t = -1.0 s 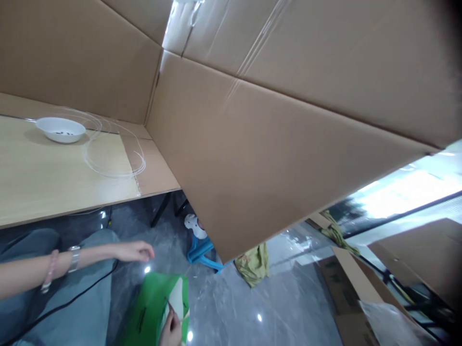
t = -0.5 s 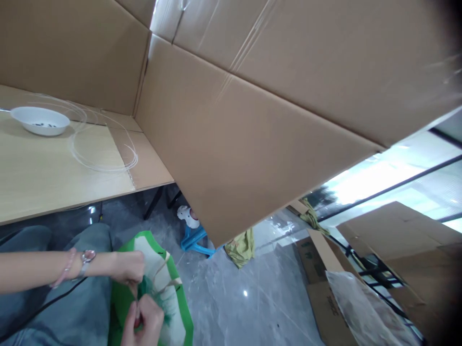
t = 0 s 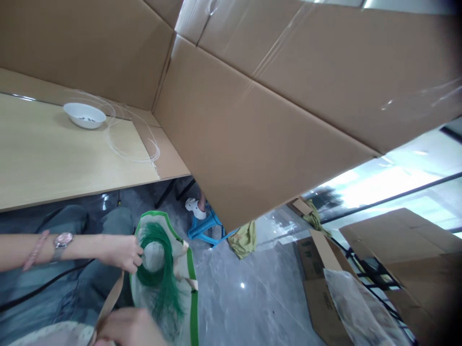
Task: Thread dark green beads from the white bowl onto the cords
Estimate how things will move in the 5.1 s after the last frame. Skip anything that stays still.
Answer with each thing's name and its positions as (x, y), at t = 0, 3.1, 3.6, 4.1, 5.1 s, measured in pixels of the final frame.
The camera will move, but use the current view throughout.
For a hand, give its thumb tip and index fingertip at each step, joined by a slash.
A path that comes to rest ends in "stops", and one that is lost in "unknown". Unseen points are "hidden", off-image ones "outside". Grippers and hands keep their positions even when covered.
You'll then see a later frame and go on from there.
green tote bag: (165, 279) (156, 276) (158, 271) (155, 270) (154, 274)
left hand: (131, 266)/(127, 269) (121, 256)/(120, 255) (116, 257)/(116, 254) stops
right hand: (103, 324)/(103, 335) (157, 232)/(163, 227) unknown

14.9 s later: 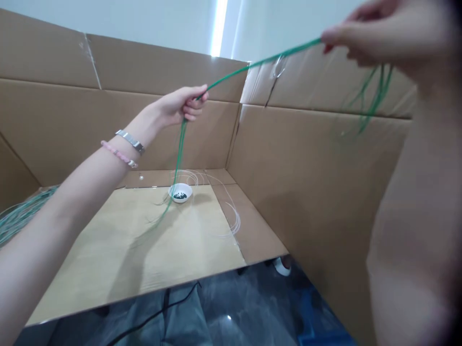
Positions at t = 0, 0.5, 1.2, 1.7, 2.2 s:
small bunch of green cords: (242, 70) (246, 150) (227, 185) stops
left hand: (208, 89)/(203, 105) (219, 130)/(216, 132) (207, 232)/(205, 229) (207, 232)/(205, 228) (211, 236)/(209, 232)

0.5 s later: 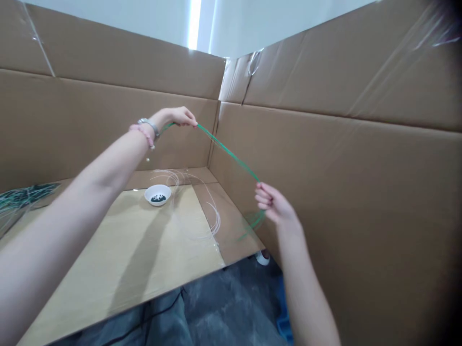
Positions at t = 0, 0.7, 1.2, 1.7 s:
small bunch of green cords: (224, 148) (208, 183) stops
left hand: (197, 127)/(194, 129) (189, 233)/(186, 230) (188, 232)/(187, 229) (193, 237)/(191, 232)
right hand: (259, 182)/(255, 188) (227, 209)/(228, 206) (223, 227)/(224, 224) (223, 200)/(223, 200)

